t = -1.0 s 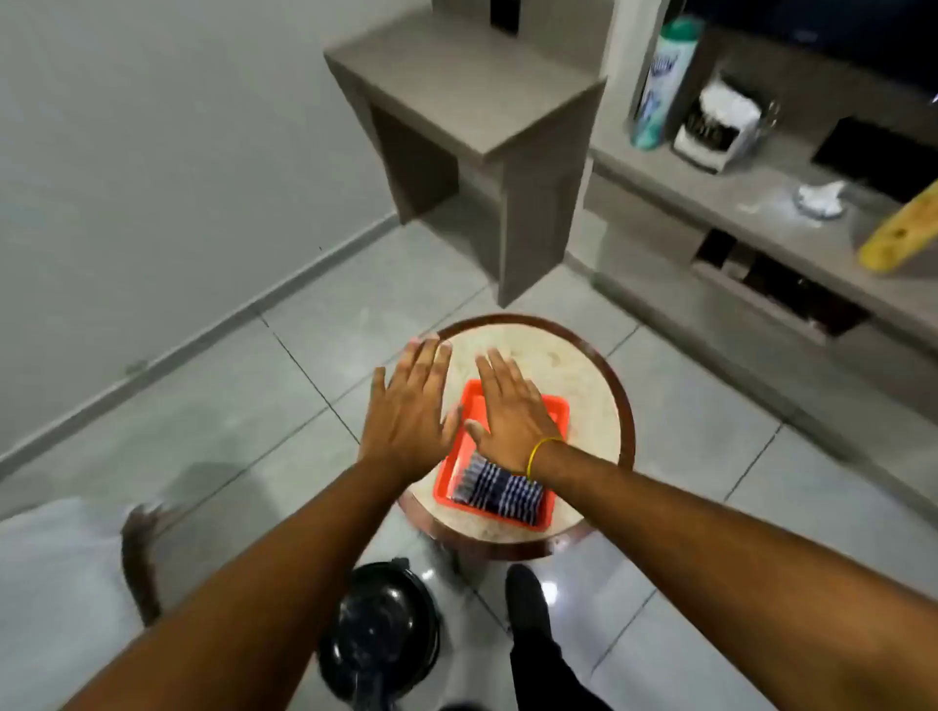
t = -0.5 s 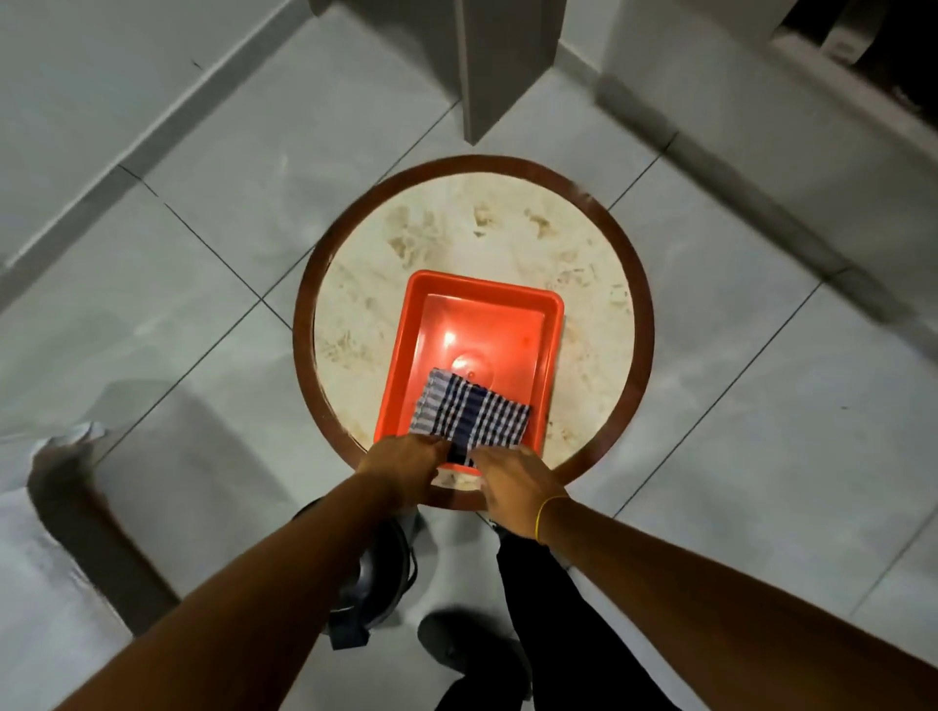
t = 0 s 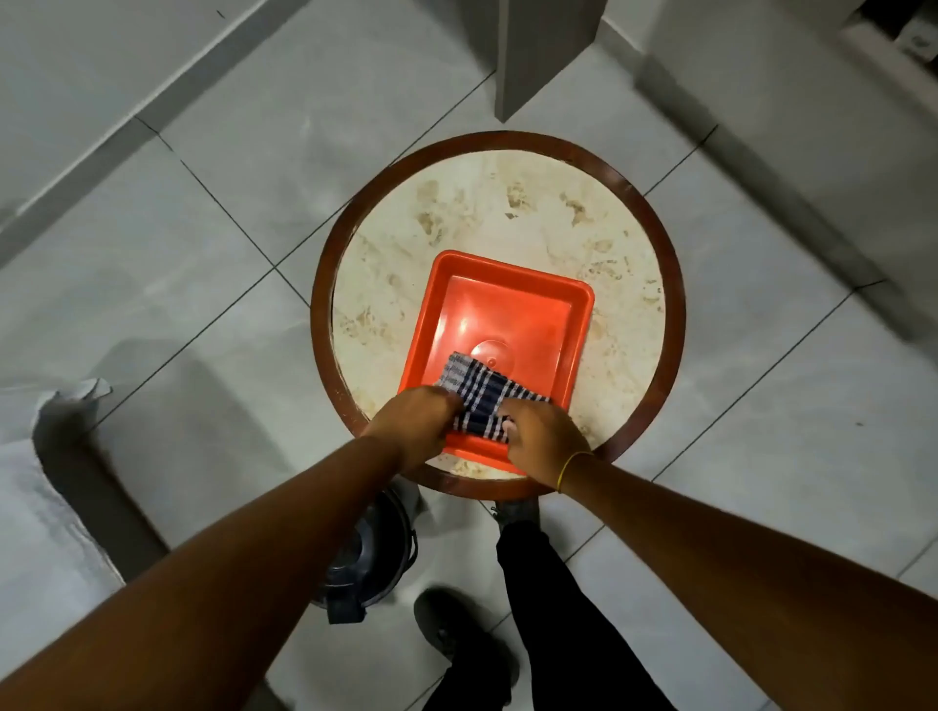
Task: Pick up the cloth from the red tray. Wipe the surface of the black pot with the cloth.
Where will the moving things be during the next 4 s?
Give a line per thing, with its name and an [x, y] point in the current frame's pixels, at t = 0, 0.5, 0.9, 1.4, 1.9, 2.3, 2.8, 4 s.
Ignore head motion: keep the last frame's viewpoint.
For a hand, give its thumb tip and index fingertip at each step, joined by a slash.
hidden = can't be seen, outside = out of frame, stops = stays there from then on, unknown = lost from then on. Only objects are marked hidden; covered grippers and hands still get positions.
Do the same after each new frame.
blue and white checkered cloth: [485, 399] [265, 389] [215, 495] [285, 540] [308, 551] [325, 564] [319, 537] [364, 534]
left hand: [444, 425]/[456, 412] [246, 397]/[245, 382] [210, 522]/[211, 515] [286, 613]/[280, 629] [330, 617]/[348, 611] [336, 619]/[350, 621] [324, 622]/[346, 622] [326, 619]/[339, 609]
right hand: [512, 430]/[503, 420] [313, 377]/[293, 366] [264, 489]/[237, 490] [295, 545]/[286, 520] [301, 581]/[279, 562] [334, 599]/[303, 599] [305, 560]/[290, 525] [395, 529]/[376, 567]

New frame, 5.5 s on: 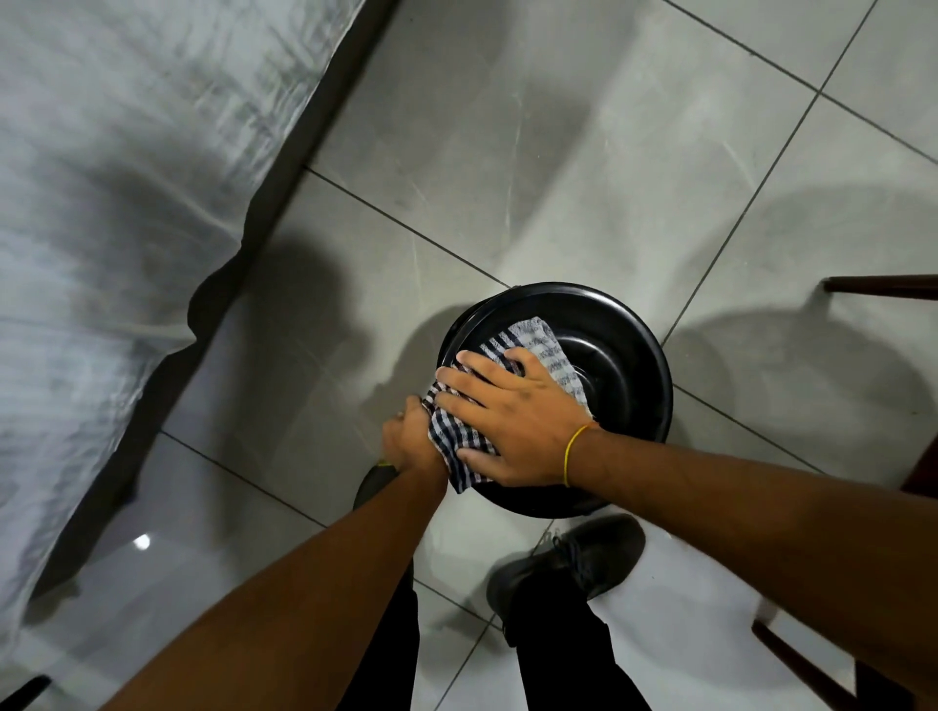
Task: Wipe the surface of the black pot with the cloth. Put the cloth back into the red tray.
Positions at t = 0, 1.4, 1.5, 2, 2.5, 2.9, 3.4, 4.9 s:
blue and white checkered cloth: [503, 399] [507, 382] [509, 380] [615, 369] [581, 450] [590, 453] [565, 423] hidden
right hand: [467, 445]/[448, 387] [462, 437]/[439, 392] [471, 434]/[450, 401] [578, 346]/[628, 310] [587, 416]/[644, 468] [549, 515]/[513, 445] [494, 437]/[498, 368] unknown

